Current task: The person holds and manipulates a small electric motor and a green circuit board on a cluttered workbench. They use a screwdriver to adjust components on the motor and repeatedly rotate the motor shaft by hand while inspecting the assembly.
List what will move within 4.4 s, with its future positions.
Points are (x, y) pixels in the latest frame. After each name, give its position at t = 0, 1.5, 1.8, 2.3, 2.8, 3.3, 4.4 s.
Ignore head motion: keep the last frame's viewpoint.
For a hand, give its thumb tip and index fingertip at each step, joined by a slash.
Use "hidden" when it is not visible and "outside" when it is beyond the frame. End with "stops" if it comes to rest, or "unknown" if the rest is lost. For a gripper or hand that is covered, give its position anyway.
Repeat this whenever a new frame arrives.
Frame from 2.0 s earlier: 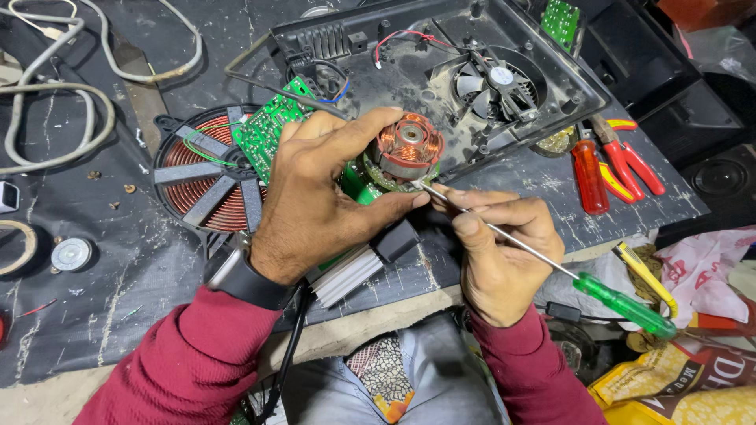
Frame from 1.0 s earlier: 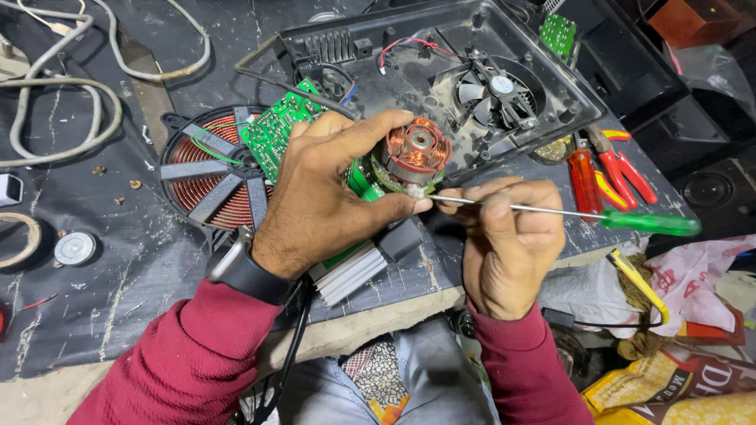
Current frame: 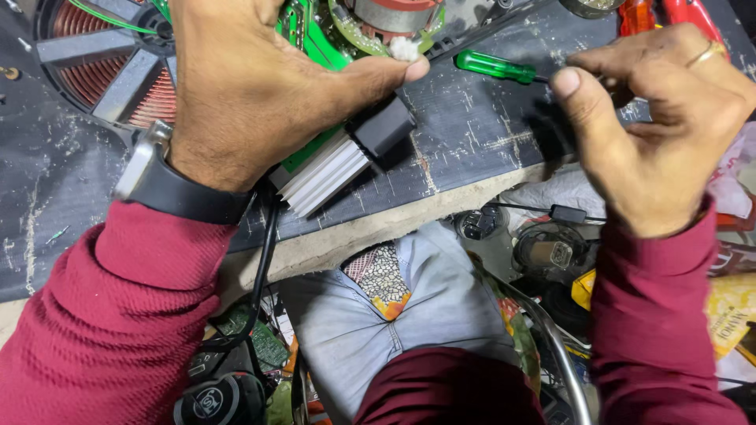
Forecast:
small motor with copper windings: (390, 17) (384, 8) (385, 7) (391, 11) outside outside outside
green-handled screwdriver: (541, 79) (543, 97) (539, 101) (540, 99) (586, 99) stops
left hand: (384, 80)/(356, 8) (403, 109)/outside (404, 112)/outside (404, 111)/outside (419, 80)/outside (402, 79)/outside (403, 32)/outside
right hand: (549, 104)/(556, 78) (571, 92)/(578, 101) (560, 101)/(564, 119) (556, 98)/(562, 113) (512, 116)/(533, 79) (367, 27)/outside outside

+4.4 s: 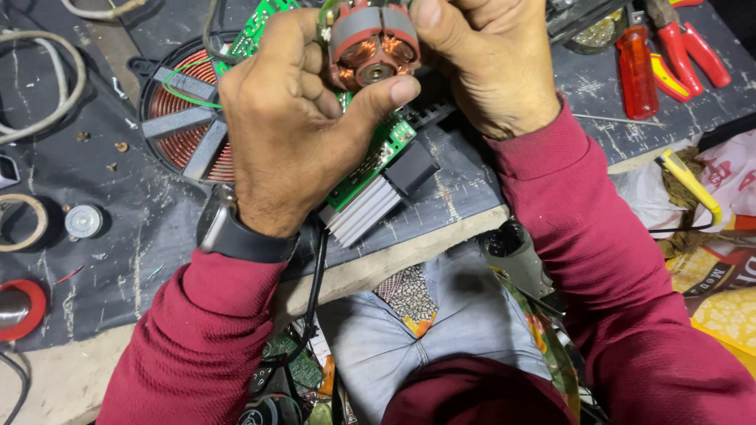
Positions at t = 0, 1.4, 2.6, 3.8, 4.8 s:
left hand: (415, 81)/(336, 17) (413, 90)/(344, 26) (416, 92)/(344, 22) (416, 93)/(348, 27) (417, 93)/(350, 32)
right hand: (423, 5)/(415, 22) (417, 9)/(387, 7) (422, 8)/(391, 9) stops

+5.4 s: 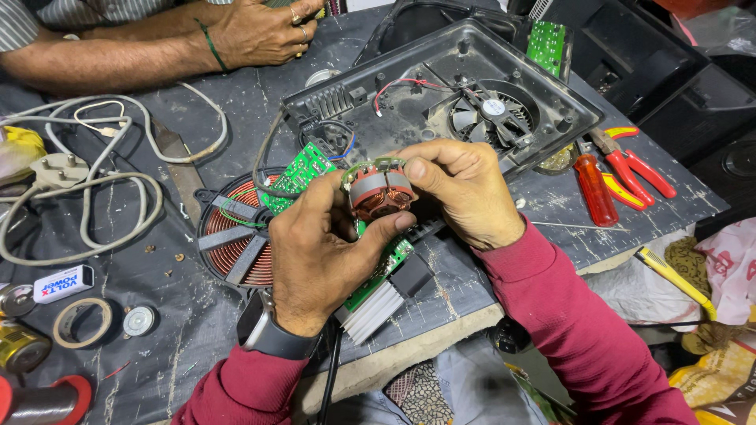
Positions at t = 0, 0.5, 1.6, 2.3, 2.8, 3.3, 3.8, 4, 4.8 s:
small motor with copper windings: (380, 190) (381, 189) (381, 189) (381, 190) (381, 188) (378, 184) (369, 178) stops
left hand: (410, 218)/(358, 181) (411, 217)/(359, 179) (412, 216)/(364, 177) (412, 216)/(364, 177) (410, 214)/(365, 164) (407, 205)/(348, 144) (388, 206)/(336, 144) (386, 203)/(339, 147) (379, 195)/(343, 148)
right hand: (412, 164)/(392, 160) (411, 164)/(391, 160) (413, 164)/(393, 161) (413, 163)/(393, 162) (414, 162)/(396, 160) (415, 166)/(398, 159) (414, 172)/(400, 167) (417, 171)/(405, 167) (416, 178)/(406, 169)

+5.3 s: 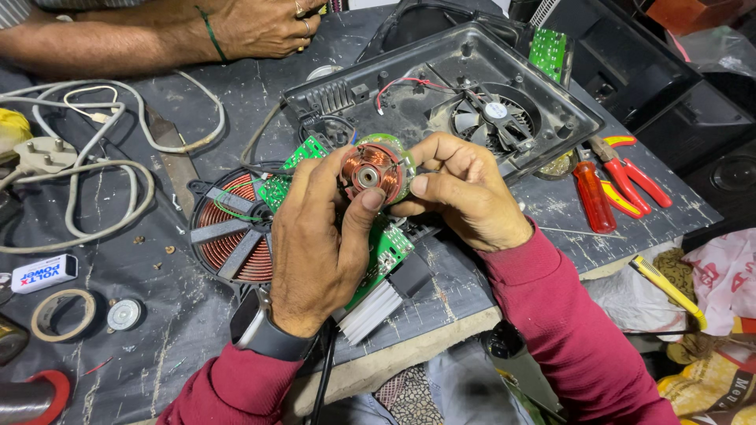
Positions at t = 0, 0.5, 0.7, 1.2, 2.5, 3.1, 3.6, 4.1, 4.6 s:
small motor with copper windings: (376, 171) (375, 171) (375, 171) (375, 171) (376, 173) (376, 168) (392, 158) (414, 166) (552, 148)
left hand: (380, 189)/(354, 146) (368, 180)/(353, 145) (365, 180)/(353, 145) (366, 180)/(351, 145) (372, 186)/(352, 143) (373, 183)/(350, 143) (386, 213)/(362, 136) (405, 216)/(370, 146) (551, 193)/(532, 105)
right hand: (419, 181)/(406, 166) (416, 184)/(405, 172) (413, 186)/(405, 173) (415, 185)/(407, 172) (415, 186)/(407, 172) (419, 182)/(409, 169) (441, 158)/(419, 153) (455, 161)/(432, 134) (688, 85)/(598, 67)

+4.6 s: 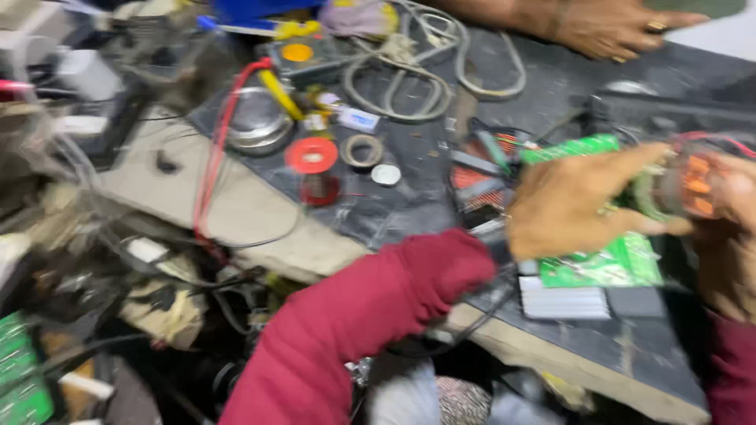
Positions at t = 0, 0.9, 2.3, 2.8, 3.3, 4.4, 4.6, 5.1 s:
small motor with copper windings: (683, 185) (518, 174) (507, 175) stops
left hand: (669, 230)/(665, 144) (507, 212)/(494, 144) (497, 204)/(487, 143) (494, 206)/(484, 145) (494, 206)/(484, 144) stops
right hand: outside/(751, 117) (544, 186)/(520, 149) (542, 175)/(503, 156) (550, 172)/(496, 164) (550, 169)/(495, 168) (539, 174)/(497, 162) (538, 177)/(499, 160) (534, 186)/(504, 154)

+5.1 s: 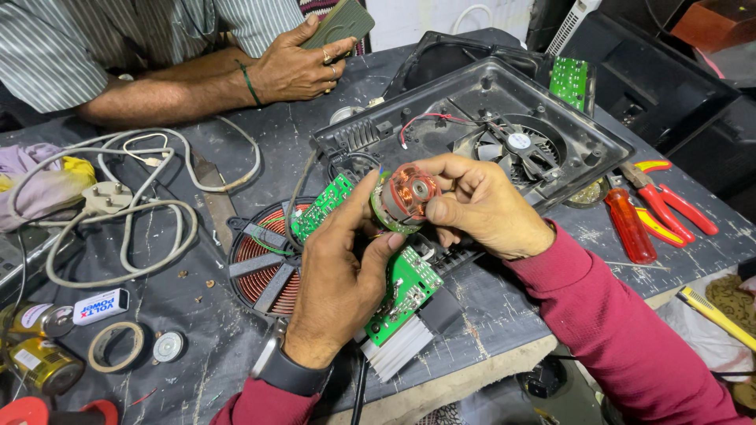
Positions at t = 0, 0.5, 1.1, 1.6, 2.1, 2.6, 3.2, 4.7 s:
right hand: (431, 205)/(406, 174) (433, 214)/(409, 172) (434, 215)/(411, 174) (435, 221)/(418, 174) (438, 212)/(408, 174) (432, 208)/(405, 176) (442, 201)/(403, 175) (434, 202)/(393, 177)

